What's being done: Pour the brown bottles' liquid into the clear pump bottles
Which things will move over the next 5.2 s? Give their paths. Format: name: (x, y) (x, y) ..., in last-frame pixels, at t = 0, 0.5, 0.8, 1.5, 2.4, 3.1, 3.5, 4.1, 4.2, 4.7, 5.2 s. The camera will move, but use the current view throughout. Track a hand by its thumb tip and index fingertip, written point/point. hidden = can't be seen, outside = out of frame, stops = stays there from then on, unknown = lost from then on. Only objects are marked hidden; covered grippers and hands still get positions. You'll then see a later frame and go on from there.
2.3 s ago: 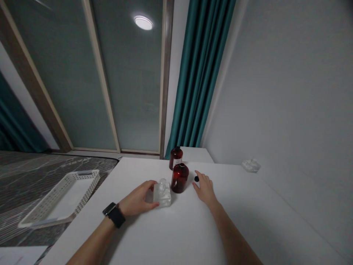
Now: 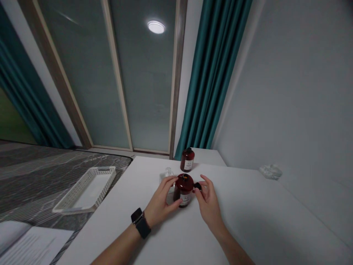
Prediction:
brown bottle with white label: (184, 191) (183, 197) (183, 197) (183, 199) stops
small black bottle cap: (197, 186) (198, 186) (198, 184) (182, 182) (184, 184) stops
left hand: (180, 199)/(180, 180) (180, 199)/(178, 185) (181, 199)/(178, 185) (182, 199)/(178, 185) (183, 199)/(179, 186) (183, 201)/(178, 188) (185, 201)/(183, 184) stops
right hand: (197, 187)/(200, 176) (196, 190)/(200, 176) (196, 187)/(194, 180) (185, 186)/(184, 184) (187, 190)/(189, 177) (189, 192)/(187, 180) (189, 193)/(187, 184) (189, 192)/(186, 184) (190, 192)/(188, 185) (188, 192)/(186, 183) (190, 193)/(187, 186)

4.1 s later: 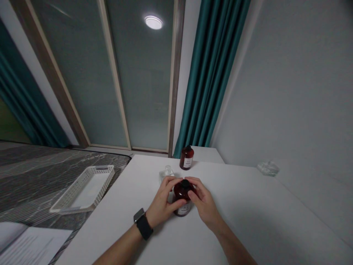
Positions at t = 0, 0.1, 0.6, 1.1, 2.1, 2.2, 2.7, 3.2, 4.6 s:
brown bottle with white label: (183, 198) (183, 198) (183, 198) (183, 198) (183, 199) (183, 199) (183, 199) (183, 199) (194, 190)
small black bottle cap: (185, 183) (185, 183) (185, 183) (185, 183) (185, 184) (186, 184) (185, 184) (185, 184) (197, 175)
left hand: (185, 200)/(184, 181) (185, 200)/(184, 180) (184, 200)/(183, 181) (185, 200)/(184, 182) (184, 189)/(188, 183) (186, 189)/(186, 183) (186, 186)/(187, 184) (187, 186)/(185, 183) (167, 186)/(164, 171)
right hand: (189, 190)/(186, 181) (190, 190)/(188, 182) (188, 189)/(186, 180) (190, 190)/(187, 184) (191, 191)/(188, 176) (191, 191)/(188, 176) (191, 191)/(188, 175) (188, 193)/(188, 176) (201, 179)/(200, 173)

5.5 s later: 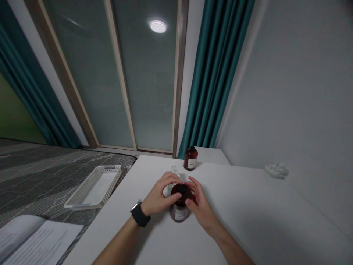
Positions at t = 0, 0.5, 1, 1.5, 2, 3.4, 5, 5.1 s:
brown bottle with white label: (180, 203) (170, 193) (158, 182) (159, 180) (196, 155) stops
clear square bottle: (176, 174) (176, 174) (173, 179) (189, 183) (201, 187) (219, 177) hidden (264, 163)
small black bottle cap: (182, 189) (165, 173) (156, 167) (158, 166) (193, 146) stops
left hand: (181, 195)/(184, 186) (167, 174)/(169, 173) (155, 168)/(156, 165) (157, 169)/(161, 164) (156, 172)/(157, 162) (216, 187)/(215, 173) unknown
right hand: (187, 199)/(189, 178) (191, 188)/(192, 178) (173, 187)/(177, 165) (188, 189)/(193, 169) (199, 192)/(205, 173) (221, 185)/(222, 169) (281, 178)/(283, 175) (281, 177)/(283, 175)

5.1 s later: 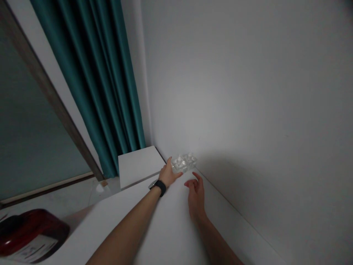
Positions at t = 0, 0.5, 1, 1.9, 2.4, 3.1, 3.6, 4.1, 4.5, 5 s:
brown bottle with white label: (33, 237) (33, 237) (33, 237) (33, 237) (33, 237) (33, 237) outside outside outside outside
brown bottle with white label: (26, 246) (26, 246) (26, 246) (26, 246) (26, 246) (26, 246) (26, 246) (26, 246) (26, 246) outside
small black bottle cap: (10, 225) (10, 225) (10, 225) (10, 225) (10, 225) (10, 225) outside outside outside outside
left hand: (182, 173)/(171, 157) (179, 176)/(171, 159) (179, 176)/(171, 159) (154, 218)/(157, 211) outside/(60, 262) unknown
right hand: (190, 181)/(192, 174) (190, 181)/(192, 174) (190, 181)/(192, 173) (179, 190)/(178, 185) (129, 223)/(128, 213) outside unknown

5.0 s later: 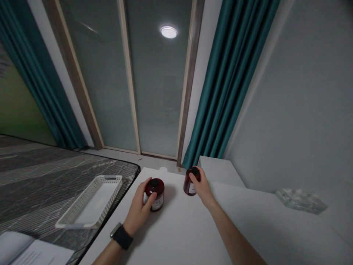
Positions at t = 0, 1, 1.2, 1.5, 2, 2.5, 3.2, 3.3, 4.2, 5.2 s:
brown bottle with white label: (156, 194) (152, 193) (152, 192) (153, 191) (151, 185) (146, 172) (145, 167) stops
brown bottle with white label: (191, 182) (170, 191) (170, 191) (170, 191) (168, 189) (161, 174) (159, 169) stops
small black bottle cap: (155, 183) (152, 180) (152, 180) (152, 179) (151, 174) (146, 161) (144, 157) stops
left hand: (154, 192)/(151, 179) (150, 210)/(148, 182) (152, 214)/(151, 189) (152, 209)/(151, 188) (148, 202)/(149, 187) (144, 185)/(144, 172) (144, 180)/(142, 168) (144, 180)/(143, 169) stops
right hand: (191, 173)/(193, 168) (177, 196)/(177, 174) (175, 206)/(172, 185) (173, 207)/(171, 187) (169, 204)/(169, 185) (162, 187)/(164, 172) (159, 182)/(162, 167) (159, 182)/(162, 167) (160, 182)/(164, 165) (161, 181)/(165, 164)

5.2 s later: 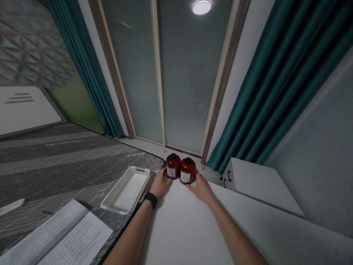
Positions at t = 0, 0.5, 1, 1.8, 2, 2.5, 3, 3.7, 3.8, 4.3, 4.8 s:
left hand: (171, 179)/(171, 170) (171, 179)/(170, 169) (170, 183)/(165, 167) (196, 209)/(194, 196) (205, 218)/(204, 205) (220, 236)/(221, 223) (228, 252)/(231, 242) stops
right hand: (188, 185)/(194, 166) (188, 184)/(194, 166) (191, 188)/(197, 168) (205, 211)/(209, 190) (211, 219)/(215, 195) (236, 243)/(237, 216) (256, 262)/(245, 243) (256, 264)/(244, 248) stops

